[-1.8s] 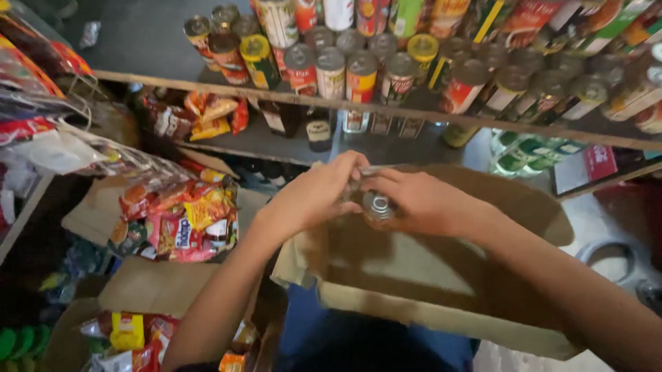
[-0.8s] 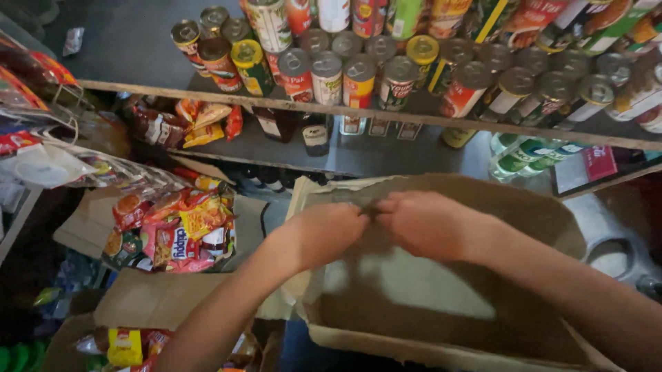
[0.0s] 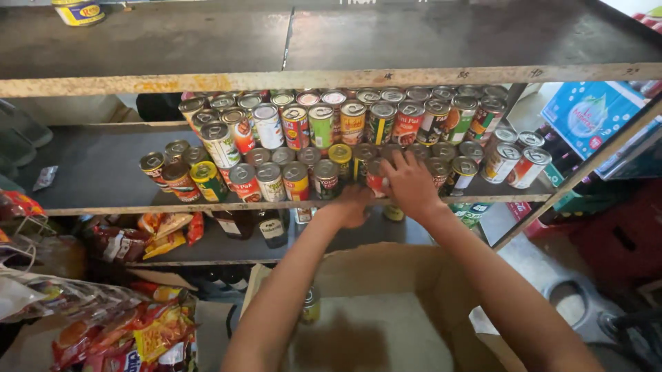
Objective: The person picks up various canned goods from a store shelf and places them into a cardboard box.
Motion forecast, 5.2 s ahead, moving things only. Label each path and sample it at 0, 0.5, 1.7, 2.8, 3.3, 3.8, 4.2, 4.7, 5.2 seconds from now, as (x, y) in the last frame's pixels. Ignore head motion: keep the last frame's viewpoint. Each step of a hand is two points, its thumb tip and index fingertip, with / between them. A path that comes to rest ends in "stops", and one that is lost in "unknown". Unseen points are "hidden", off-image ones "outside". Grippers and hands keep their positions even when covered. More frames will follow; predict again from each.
red can with plain silver end: (378, 178) (370, 180) (331, 294) hidden (326, 288) stops
dark can with white and yellow panel: (399, 169) (399, 169) (399, 169) (399, 169) (411, 173) (399, 181) (360, 219) (353, 280) (351, 286)
left hand: (366, 216)/(370, 194) (381, 199)/(370, 172) (313, 326)/(309, 327) (352, 275)/(352, 237) (406, 220)/(398, 189) (401, 205)/(388, 163) (366, 247)/(365, 202) (326, 317)/(333, 286) (327, 332)/(334, 295)
right hand: (387, 185)/(385, 165) (382, 197)/(381, 183) (348, 300)/(331, 289) (373, 252)/(354, 243) (416, 191)/(422, 167) (407, 193)/(410, 182) (354, 241)/(344, 189) (367, 300)/(353, 278) (366, 299)/(359, 287)

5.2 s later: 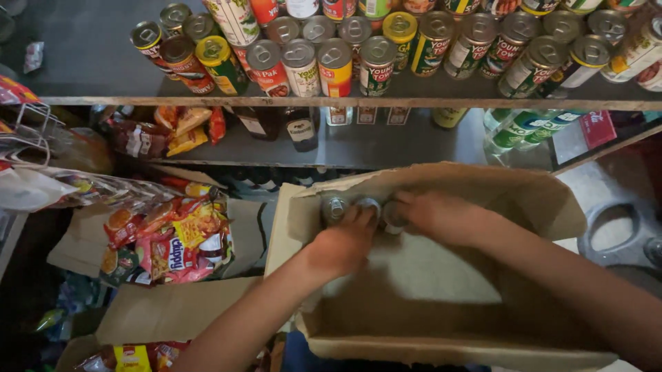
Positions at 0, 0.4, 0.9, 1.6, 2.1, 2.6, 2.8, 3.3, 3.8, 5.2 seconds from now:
green Young's Town can: (376, 66) (376, 66) (371, 70) (373, 85) (466, 175) (421, 216) (419, 215) (417, 213) stops
yellow and red 555 can: (335, 68) (335, 68) (335, 68) (335, 68) (335, 68) (335, 68) (335, 68) (330, 72) (326, 75) (484, 221)
left hand: (363, 260)/(374, 223) (392, 252)/(408, 210) (363, 134)/(362, 113) (371, 142)/(359, 106) (432, 221)/(410, 214) (398, 238)/(405, 220) (388, 251)/(398, 221) (405, 249)/(407, 230) (357, 136)/(354, 118) (461, 190)/(481, 208)
right hand: (410, 230)/(402, 216) (399, 218)/(377, 198) (372, 94)/(379, 64) (366, 106)/(382, 75) (443, 196)/(446, 147) (428, 232)/(416, 210) (430, 229)/(421, 203) (425, 222)/(419, 213) (342, 90)/(333, 70) (494, 247)/(481, 190)

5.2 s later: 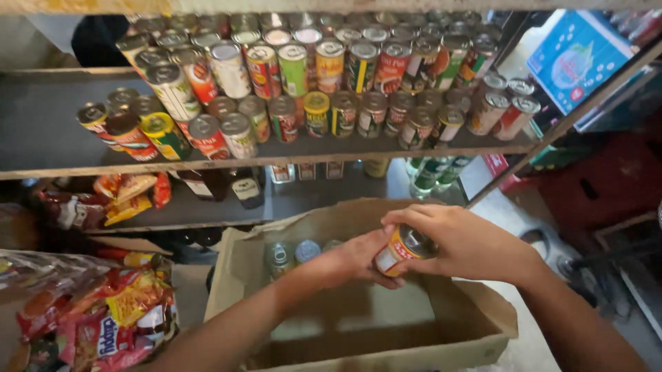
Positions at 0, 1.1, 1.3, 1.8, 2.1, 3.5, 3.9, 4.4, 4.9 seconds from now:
yellow and red 555 can: (401, 251) (380, 255) stops
red and green Young's Town can: (283, 119) (283, 119) (283, 119) (283, 119) (276, 123) (394, 228) (414, 240) (404, 248) (399, 249)
left hand: (384, 228)/(405, 242) (342, 309)/(357, 262) (354, 282)/(360, 247) (288, 171)/(284, 146) (272, 181)/(265, 152) (393, 263)/(396, 205) (363, 277)/(381, 247) (354, 288)/(380, 247) (372, 233)/(378, 206)
right hand: (404, 269)/(388, 223) (383, 257)/(378, 242) (371, 243)/(371, 234) (303, 160)/(281, 131) (300, 161)/(277, 130) (392, 252)/(376, 202) (423, 253)/(413, 221) (416, 240)/(404, 225) (375, 196)/(368, 187)

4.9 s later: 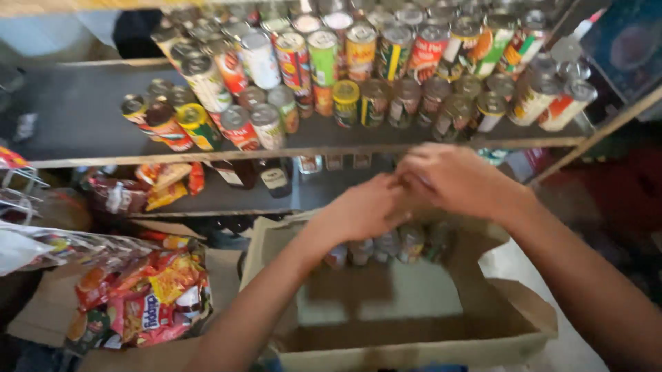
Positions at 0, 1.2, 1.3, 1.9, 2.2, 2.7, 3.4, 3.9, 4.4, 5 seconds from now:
green Mega can with yellow lid: (346, 104) (345, 115) (342, 119) (320, 248) (304, 283) (299, 270) stops
dark green can with yellow stripe: (373, 104) (373, 104) (373, 104) (373, 104) (373, 104) (373, 104) (372, 108) (365, 117) (338, 241) (327, 269)
left hand: (405, 222)/(412, 195) (355, 137)/(334, 92) (358, 143)/(342, 97) (322, 273)/(308, 196) (290, 259)/(304, 212) (305, 229)/(322, 186) (371, 157)/(352, 116) (376, 142)/(352, 100) (321, 262)/(324, 224) (306, 280)/(306, 264)
right hand: (411, 184)/(404, 176) (360, 124)/(358, 116) (357, 131)/(351, 112) (323, 273)/(304, 236) (320, 292)/(302, 272) (327, 247)/(310, 230) (373, 130)/(376, 101) (373, 137)/(375, 114) (336, 266)/(324, 227) (346, 283)/(322, 261)

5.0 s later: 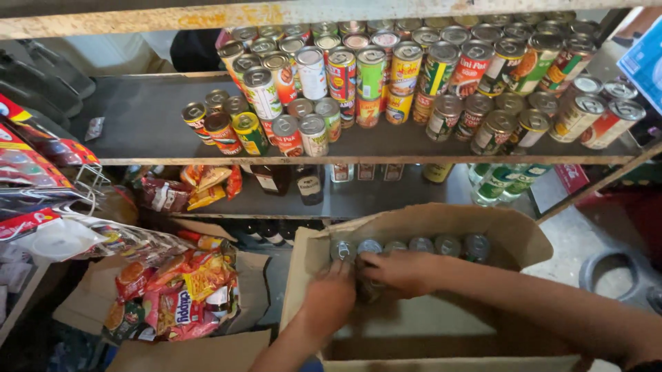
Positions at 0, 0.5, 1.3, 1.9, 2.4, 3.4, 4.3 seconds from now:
dark red Young's Town can: (443, 118) (443, 118) (443, 118) (443, 118) (460, 132) (422, 276) (400, 281)
left hand: (347, 293)/(347, 276) (347, 293)/(348, 281) (347, 287)/(352, 275) (446, 174)/(445, 149) (445, 191)/(434, 148) (381, 277)/(386, 264) (383, 267)/(385, 263)
right hand: (389, 298)/(365, 275) (381, 303)/(367, 272) (386, 292)/(372, 279) (489, 148)/(480, 125) (464, 150)/(468, 136) (428, 295)/(403, 266) (418, 264)/(410, 249)

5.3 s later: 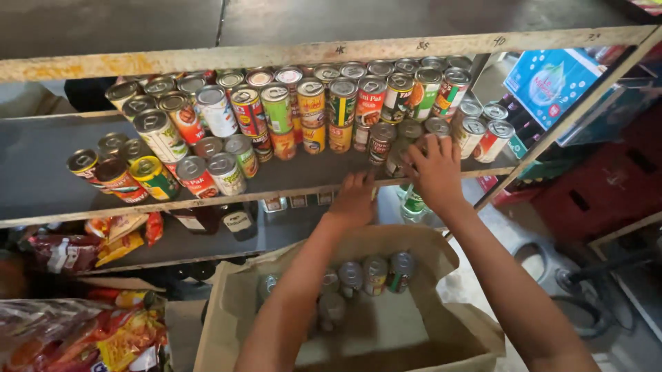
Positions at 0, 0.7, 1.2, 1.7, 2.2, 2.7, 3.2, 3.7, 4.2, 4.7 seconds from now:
green Young's Town can with pull tab: (401, 157) (362, 242) (358, 290) (354, 294) stops
white-label can: (227, 175) (227, 175) (227, 175) (227, 175) (216, 168) (240, 172) (249, 173) (357, 224) (390, 291) (383, 285)
left hand: (373, 202)/(372, 169) (355, 269)/(356, 221) (321, 320)/(338, 289) (319, 314)/(330, 284) (234, 188)/(225, 154) (250, 183)/(246, 170) (259, 185)/(249, 170) (375, 244)/(354, 196) (354, 334)/(371, 296) (349, 307)/(360, 266)
right hand: (408, 172)/(412, 152) (358, 263)/(343, 213) (372, 301)/(346, 274) (362, 302)/(343, 274) (258, 190)/(227, 151) (267, 210)/(258, 172) (270, 203)/(264, 146) (361, 251)/(352, 183) (401, 306)/(377, 279) (387, 281)/(371, 259)

